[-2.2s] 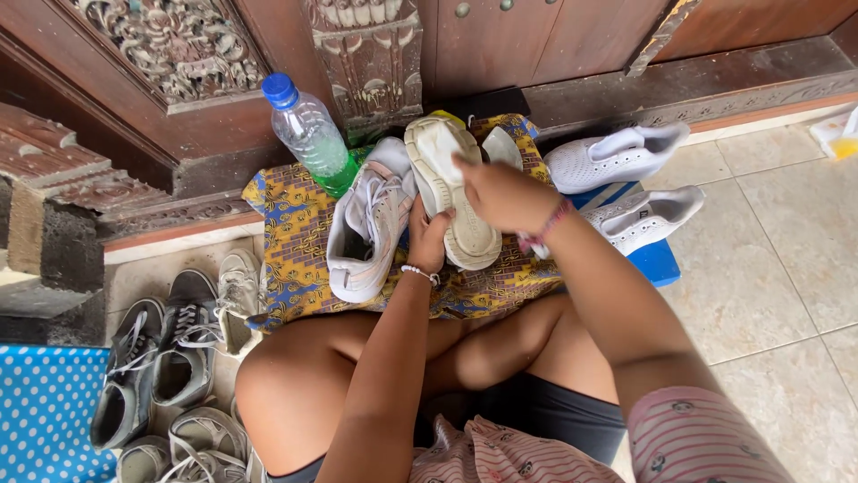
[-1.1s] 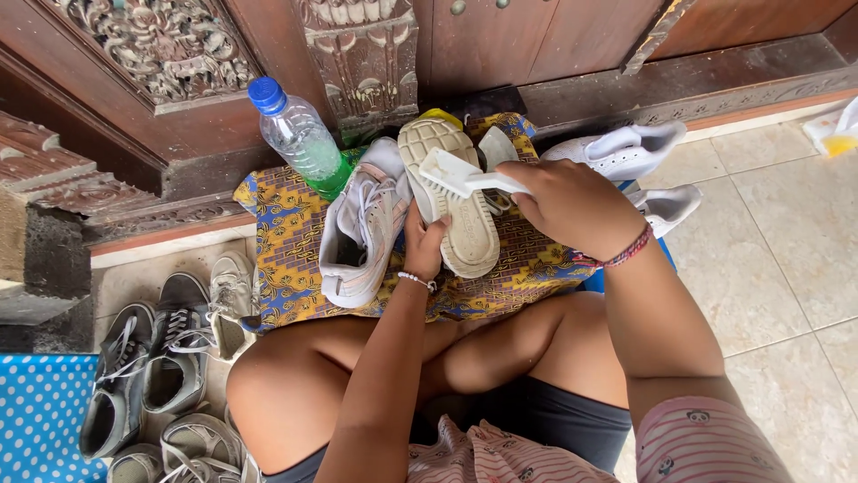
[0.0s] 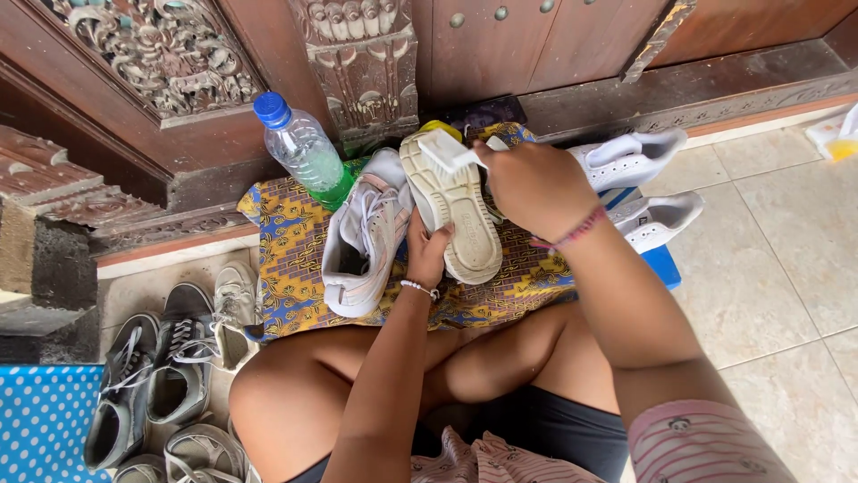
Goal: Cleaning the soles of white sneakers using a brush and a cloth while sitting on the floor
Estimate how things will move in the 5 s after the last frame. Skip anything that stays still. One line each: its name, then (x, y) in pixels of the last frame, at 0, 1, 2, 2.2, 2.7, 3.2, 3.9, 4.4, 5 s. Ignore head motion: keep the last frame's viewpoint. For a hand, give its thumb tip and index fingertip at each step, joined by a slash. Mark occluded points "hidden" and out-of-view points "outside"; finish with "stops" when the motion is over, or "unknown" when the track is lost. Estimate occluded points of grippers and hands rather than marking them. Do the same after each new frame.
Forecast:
white scrubbing brush: (459, 157) (456, 193) (438, 173) (446, 195) (457, 186) (448, 155) (480, 175) (463, 164) (480, 165)
left hand: (451, 224)/(436, 193) (450, 224)/(439, 194) (441, 210)/(435, 195) (449, 227)/(437, 197) (451, 224)/(439, 193) stops
right hand: (501, 167)/(481, 150) (506, 224)/(477, 194) (473, 201)/(456, 170) (494, 237)/(467, 202) (498, 225)/(475, 193) (487, 194)/(470, 165) (520, 215)/(505, 179) (497, 201)/(484, 172) (518, 203)/(502, 168)

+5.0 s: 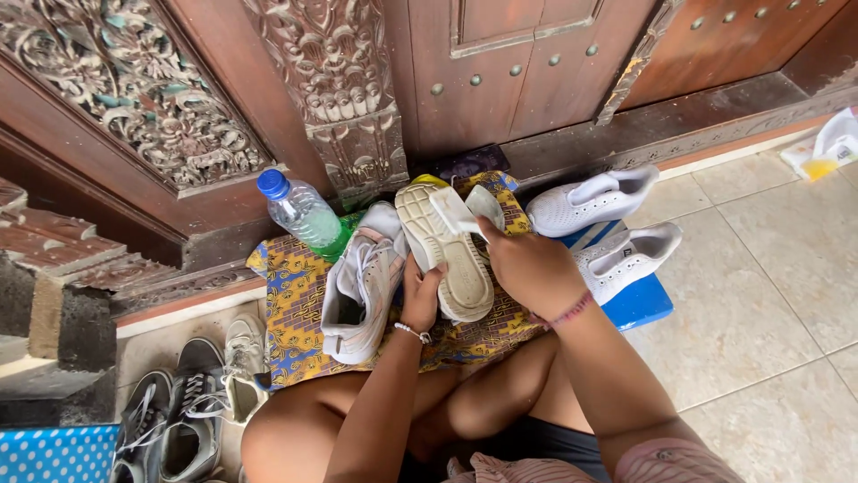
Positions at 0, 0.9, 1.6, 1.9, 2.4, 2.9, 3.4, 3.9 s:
white scrubbing brush: (461, 219) (464, 224) (455, 240) (433, 203) (451, 220) (455, 246) (433, 185) (466, 231)
right hand: (497, 250)/(481, 220) (502, 251)/(482, 228) (505, 275)/(478, 245) (469, 225)/(453, 203) (486, 235)/(468, 218) (495, 273)/(474, 253) (464, 209)/(455, 188) (506, 254)/(487, 232)

